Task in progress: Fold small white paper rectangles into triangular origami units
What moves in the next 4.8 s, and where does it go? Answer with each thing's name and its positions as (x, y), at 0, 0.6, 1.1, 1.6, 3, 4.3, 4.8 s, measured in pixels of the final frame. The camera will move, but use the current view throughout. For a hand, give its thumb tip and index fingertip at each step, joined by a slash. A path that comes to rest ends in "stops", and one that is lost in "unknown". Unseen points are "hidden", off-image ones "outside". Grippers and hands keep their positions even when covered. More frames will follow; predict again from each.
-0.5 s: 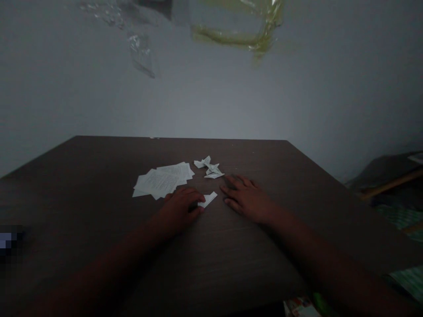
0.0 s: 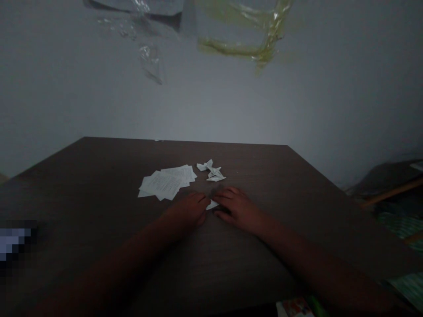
left hand: (199, 209)/(209, 208) (207, 209)/(208, 217) (199, 203)/(197, 213) (205, 210)/(207, 217) (188, 196)/(190, 200) (197, 201)/(203, 198) (211, 211)/(212, 219)
right hand: (215, 213)/(208, 201) (215, 210)/(212, 212) (220, 203)/(216, 207) (215, 209)/(214, 214) (224, 199)/(220, 202) (221, 201)/(219, 205) (223, 209)/(220, 212)

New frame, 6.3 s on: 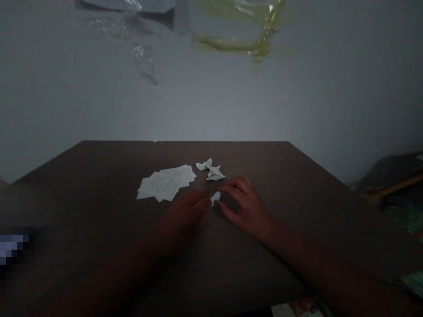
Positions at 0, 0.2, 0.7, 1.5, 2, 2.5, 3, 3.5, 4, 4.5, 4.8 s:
small folded white paper: (215, 199) (219, 201) (214, 206) (211, 203) (213, 202) (216, 205) (210, 207) (213, 209) (216, 204) (216, 200) (215, 204)
left hand: (200, 207)/(209, 212) (202, 209)/(212, 211) (203, 208)/(207, 214) (195, 205)/(199, 208) (203, 206)/(206, 209) (203, 209)/(204, 218) (201, 212)/(203, 211) (198, 214)/(205, 213) (199, 212)/(207, 215) (204, 213)/(211, 208) (207, 212)/(214, 207)
right hand: (220, 200)/(215, 194) (221, 200)/(216, 197) (216, 208)/(218, 217) (219, 204)/(219, 213) (220, 201)/(218, 204) (224, 201)/(223, 205) (229, 193)/(225, 193) (216, 212)/(214, 207) (218, 208)/(215, 204) (216, 206)/(214, 206) (212, 211)/(214, 210)

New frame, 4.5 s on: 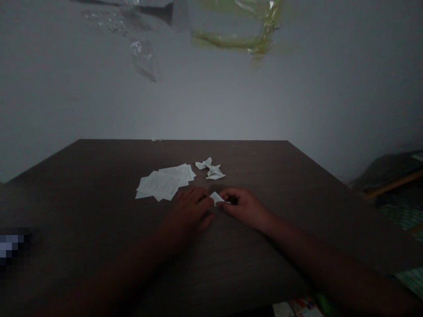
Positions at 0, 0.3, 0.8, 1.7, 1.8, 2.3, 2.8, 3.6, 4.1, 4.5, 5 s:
small folded white paper: (216, 199) (215, 203) (214, 200) (215, 200) (215, 201) (215, 200) (223, 202) (222, 208) (216, 205) stops
left hand: (204, 211)/(211, 207) (207, 210)/(214, 206) (207, 211)/(211, 195) (212, 211)/(215, 196) (212, 212)/(215, 197) (210, 209)/(216, 196) (216, 216)/(223, 199) (213, 217)/(224, 202) (206, 210)/(218, 195) (205, 208)/(218, 195) (203, 209)/(220, 192)
right hand: (216, 205)/(214, 204) (212, 209)/(214, 209) (211, 216)/(211, 203) (214, 207)/(213, 199) (214, 210)/(213, 201) (214, 208)/(213, 204) (219, 206)/(216, 197) (220, 207)/(221, 208) (222, 202)/(220, 204) (218, 203)/(217, 197) (214, 208)/(216, 202)

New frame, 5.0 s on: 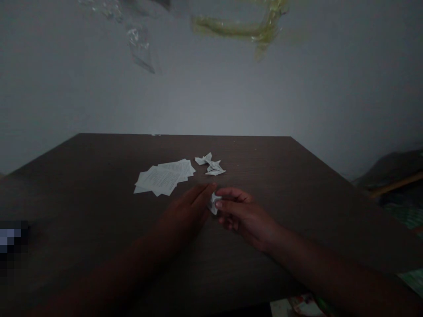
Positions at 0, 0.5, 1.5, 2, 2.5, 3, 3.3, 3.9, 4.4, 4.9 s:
small folded white paper: (215, 203) (215, 197) (214, 198) (214, 199) (214, 199) (213, 199) (213, 200) (214, 200) (213, 203) (210, 192)
left hand: (202, 206)/(219, 189) (203, 206)/(219, 194) (206, 209)/(213, 211) (206, 207)/(213, 211) (206, 207)/(210, 209) (206, 208)/(212, 210) (207, 207)/(213, 212) (205, 201)/(210, 203) (209, 205)/(216, 200) (204, 206)/(209, 209)
right hand: (212, 205)/(215, 199) (215, 199)/(220, 196) (212, 207)/(221, 202) (211, 205)/(226, 202) (210, 202)/(225, 200) (210, 207)/(226, 202) (213, 206)/(226, 203) (214, 204)/(222, 200) (218, 203)/(223, 201) (224, 198)/(223, 201)

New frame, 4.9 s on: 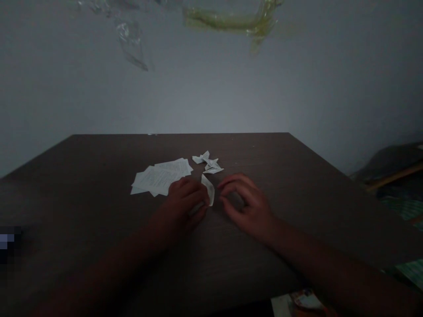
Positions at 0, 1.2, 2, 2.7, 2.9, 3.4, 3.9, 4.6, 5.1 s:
small folded white paper: (208, 190) (211, 202) (210, 199) (213, 209) (212, 210) (213, 216) (212, 228) (208, 222) (210, 220)
left hand: (202, 205)/(208, 207) (207, 201)/(210, 200) (205, 203)/(213, 196) (208, 205)/(208, 198) (208, 204)/(207, 200) (212, 207)/(208, 203) (215, 208)/(208, 201) (214, 211)/(203, 206) (215, 209)/(205, 207)
right hand: (222, 196)/(221, 199) (216, 202)/(213, 207) (214, 206)/(208, 203) (216, 201)/(208, 201) (216, 201)/(208, 202) (215, 208)/(215, 210) (212, 221)/(217, 215) (211, 216)/(216, 213) (211, 216)/(216, 210)

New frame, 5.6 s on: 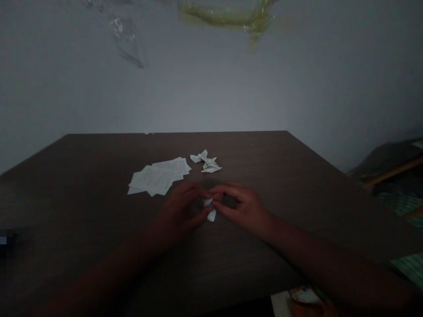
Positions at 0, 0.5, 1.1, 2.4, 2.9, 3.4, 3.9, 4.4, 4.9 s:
small folded white paper: (210, 210) (214, 209) (212, 205) (208, 192) (210, 196) (210, 201) (210, 200) (209, 203) (211, 208)
left hand: (210, 208)/(211, 201) (209, 205)/(215, 205) (205, 199)/(213, 197) (211, 197)/(205, 190) (211, 200)/(209, 199) (209, 200)/(207, 202) (208, 200)/(206, 202) (208, 205)/(206, 198) (209, 210)/(211, 203)
right hand: (209, 204)/(206, 196) (211, 197)/(214, 201) (211, 199)/(210, 197) (207, 202)/(214, 193) (211, 201)/(217, 193) (211, 198)/(216, 199) (213, 198)/(219, 200) (212, 202)/(218, 202) (211, 201)/(216, 204)

